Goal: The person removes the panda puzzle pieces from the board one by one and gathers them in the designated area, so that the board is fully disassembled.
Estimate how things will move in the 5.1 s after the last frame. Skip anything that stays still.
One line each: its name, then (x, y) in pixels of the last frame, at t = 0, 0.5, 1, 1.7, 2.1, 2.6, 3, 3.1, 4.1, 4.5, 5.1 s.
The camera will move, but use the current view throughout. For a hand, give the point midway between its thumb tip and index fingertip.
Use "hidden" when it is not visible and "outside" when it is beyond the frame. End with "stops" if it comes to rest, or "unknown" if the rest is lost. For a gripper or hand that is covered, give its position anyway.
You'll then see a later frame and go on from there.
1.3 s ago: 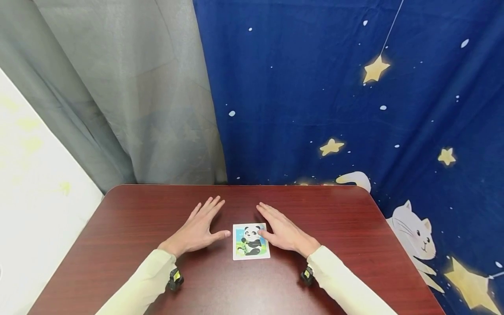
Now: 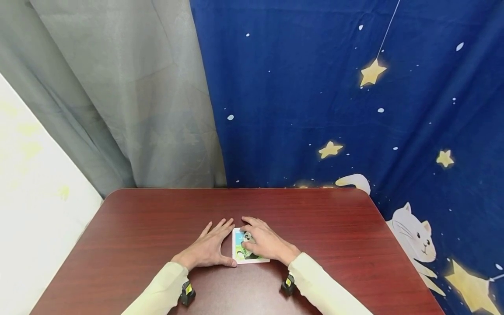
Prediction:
light blue sky corner puzzle piece: (239, 235) (239, 235) (239, 235) (239, 235) (239, 235) (239, 234) (240, 233) (240, 233) (261, 225) (273, 223) (280, 225)
right hand: (237, 238) (236, 237) (236, 238) (236, 238) (233, 235) (234, 236) (235, 233) (235, 233) (258, 223) (269, 221) (277, 223)

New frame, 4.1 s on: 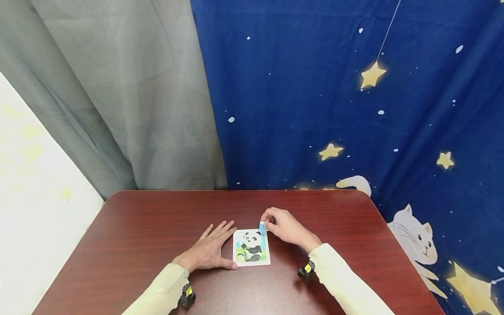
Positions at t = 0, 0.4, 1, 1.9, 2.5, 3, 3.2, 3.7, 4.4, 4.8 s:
light blue sky corner puzzle piece: (262, 227) (274, 225) (281, 227) (280, 229) hidden hidden hidden (281, 227) stops
right hand: (259, 225) (270, 223) (278, 225) (276, 222) (264, 224) (252, 234) (250, 236) (248, 238) stops

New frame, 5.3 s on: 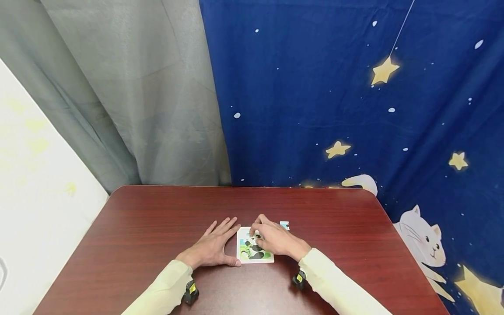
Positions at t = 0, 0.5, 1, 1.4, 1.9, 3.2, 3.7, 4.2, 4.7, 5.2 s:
white panda face puzzle piece: (254, 234) (254, 234) (254, 234) (255, 234) (255, 234) (256, 234) (258, 228) (271, 226) (284, 225) (295, 224)
right hand: (249, 239) (247, 236) (245, 236) (247, 234) (250, 236) (250, 236) (252, 231) (266, 228) (278, 226) (289, 225)

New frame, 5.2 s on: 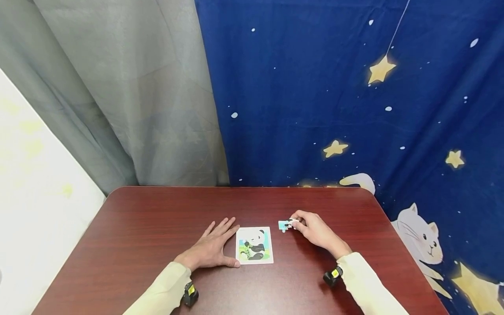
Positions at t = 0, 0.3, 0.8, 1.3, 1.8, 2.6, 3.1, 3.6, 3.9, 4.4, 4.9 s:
right hand: (287, 225) (291, 224) (291, 224) (292, 218) (284, 220) (266, 228) (261, 234) (258, 235) stops

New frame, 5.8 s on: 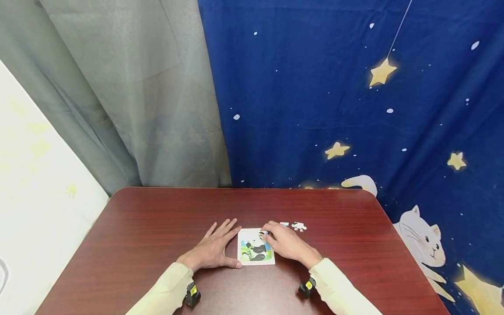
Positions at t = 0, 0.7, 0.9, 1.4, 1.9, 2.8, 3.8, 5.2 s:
blue corner puzzle piece with panda ear: (265, 234) (282, 232) (288, 231) (306, 228) (316, 227) stops
right hand: (258, 237) (276, 230) (283, 229) (303, 225) (313, 225) (311, 221) (262, 233) (240, 248)

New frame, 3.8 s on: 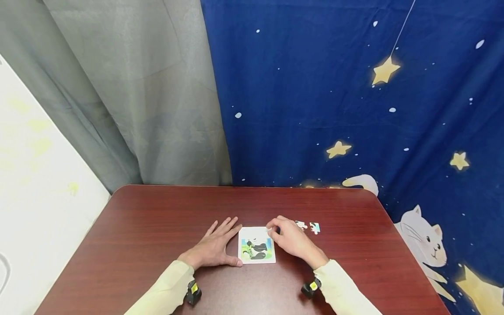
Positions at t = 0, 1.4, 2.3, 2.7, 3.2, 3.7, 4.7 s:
right hand: (263, 232) (241, 246) (240, 246) (240, 244) (241, 249) (241, 248) (246, 243)

